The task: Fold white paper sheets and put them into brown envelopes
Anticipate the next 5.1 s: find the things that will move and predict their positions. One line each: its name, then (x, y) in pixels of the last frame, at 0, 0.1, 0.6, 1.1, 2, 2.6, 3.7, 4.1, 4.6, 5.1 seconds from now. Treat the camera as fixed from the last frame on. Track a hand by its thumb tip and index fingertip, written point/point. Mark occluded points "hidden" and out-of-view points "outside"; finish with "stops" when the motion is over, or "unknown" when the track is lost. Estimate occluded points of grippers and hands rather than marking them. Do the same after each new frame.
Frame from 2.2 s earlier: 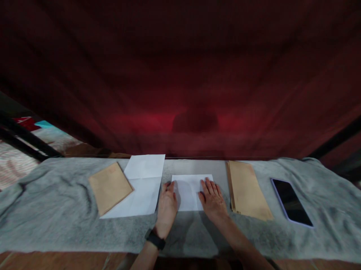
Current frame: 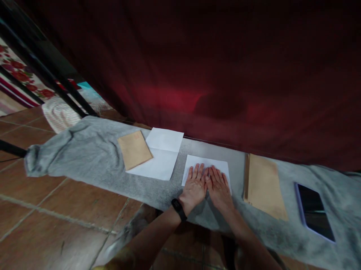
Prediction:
left hand: (206, 182)/(208, 170) (206, 182)/(208, 170) (205, 182)/(206, 170) (199, 177)/(196, 165) (203, 175)/(207, 164) (203, 178)/(201, 166) (205, 181)/(206, 168) (203, 180)/(207, 168) (202, 172)/(200, 161) (207, 174)/(209, 164)
right hand: (208, 180)/(209, 170) (209, 180)/(209, 170) (211, 181)/(213, 170) (213, 180)/(218, 170) (209, 176)/(210, 167) (211, 177)/(215, 167) (209, 179)/(210, 168) (208, 180)/(208, 169) (212, 178)/(216, 169) (211, 171)/(211, 163)

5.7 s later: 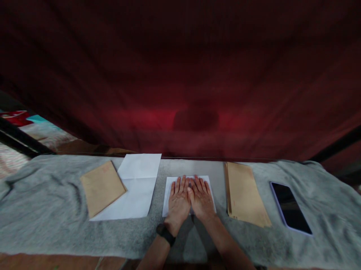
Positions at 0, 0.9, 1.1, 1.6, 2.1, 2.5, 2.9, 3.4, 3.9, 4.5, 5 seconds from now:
left hand: (186, 192)/(189, 180) (184, 194)/(184, 182) (183, 195)/(183, 182) (183, 196)/(183, 183) (186, 194)/(186, 182) (192, 193)/(191, 181) (189, 194)/(191, 182) (187, 193)/(185, 180) (189, 195)/(183, 182) (188, 196)/(183, 182) (179, 195)/(173, 183)
right hand: (190, 189)/(191, 180) (193, 191)/(195, 180) (194, 192)/(196, 181) (196, 193)/(197, 181) (196, 193)/(197, 181) (197, 190)/(197, 181) (191, 191)/(191, 181) (198, 191)/(201, 179) (201, 193)/(205, 180) (194, 199)/(195, 186) (199, 196)/(202, 183)

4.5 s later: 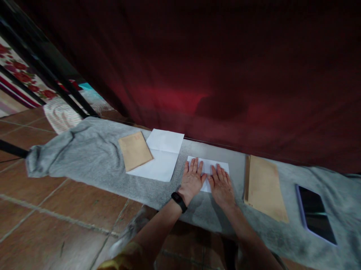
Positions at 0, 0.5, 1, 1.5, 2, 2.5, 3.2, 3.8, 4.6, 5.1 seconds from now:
left hand: (205, 174)/(202, 162) (197, 172)/(192, 161) (215, 179)/(212, 168) (210, 172)/(207, 162) (204, 173)/(206, 163) (203, 173)/(205, 163) (196, 170)/(192, 160) (196, 173)/(195, 162) (194, 178)/(191, 166) (201, 181)/(201, 169)
right hand: (211, 179)/(213, 168) (216, 178)/(220, 168) (217, 178)/(220, 168) (216, 177)/(220, 168) (212, 174)/(215, 165) (208, 175)/(209, 165) (217, 175)/(222, 166) (218, 178)/(223, 167) (211, 182)/(215, 171) (216, 178)/(218, 169)

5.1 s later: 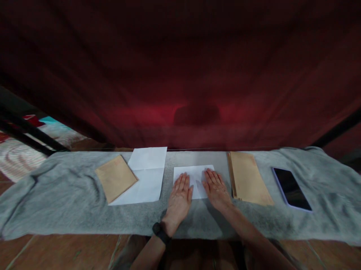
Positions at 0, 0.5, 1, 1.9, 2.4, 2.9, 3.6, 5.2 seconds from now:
left hand: (190, 190)/(189, 178) (202, 203)/(201, 189) (200, 212)/(204, 201) (193, 194)/(196, 187) (198, 186)/(197, 176) (183, 177)/(179, 169) (182, 177)/(181, 172) (175, 181)/(170, 166)
right hand: (204, 183)/(205, 173) (195, 181)/(193, 173) (193, 180)/(193, 171) (198, 203)/(193, 191) (200, 213)/(194, 200) (201, 209)/(194, 201) (203, 194)/(196, 182) (215, 185)/(216, 174)

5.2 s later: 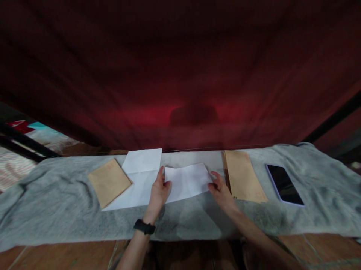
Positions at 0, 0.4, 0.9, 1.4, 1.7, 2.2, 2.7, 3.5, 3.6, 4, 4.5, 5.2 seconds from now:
left hand: (169, 183)/(164, 168) (168, 184)/(170, 172) (188, 189)/(186, 178) (191, 200)/(192, 183) (191, 199)/(191, 184) (194, 199)/(187, 183) (194, 199)/(187, 183) (189, 199)/(188, 183) (189, 199)/(188, 183) (189, 197)/(185, 182) (186, 196)/(180, 183) (186, 196)/(180, 183)
right hand: (210, 185)/(211, 173) (212, 191)/(207, 183) (205, 190)/(204, 180) (191, 199)/(191, 184) (195, 200)/(195, 184) (200, 199)/(203, 181) (203, 195)/(208, 179) (193, 198)/(190, 186) (193, 198)/(190, 186) (195, 196)/(193, 183) (197, 194)/(199, 180) (199, 194)/(203, 179)

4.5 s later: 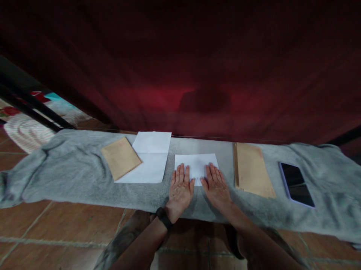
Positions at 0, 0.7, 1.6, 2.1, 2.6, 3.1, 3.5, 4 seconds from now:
left hand: (192, 181)/(188, 167) (192, 180)/(188, 167) (192, 180)/(187, 166) (190, 174)/(184, 162) (197, 173)/(197, 162) (192, 170)/(187, 160) (189, 170)/(184, 159) (186, 169)/(180, 158)
right hand: (203, 180)/(207, 167) (205, 180)/(210, 167) (206, 180)/(212, 166) (210, 174)/(217, 162) (198, 170)/(198, 161) (205, 170)/(210, 160) (209, 170)/(214, 160) (213, 169)/(218, 160)

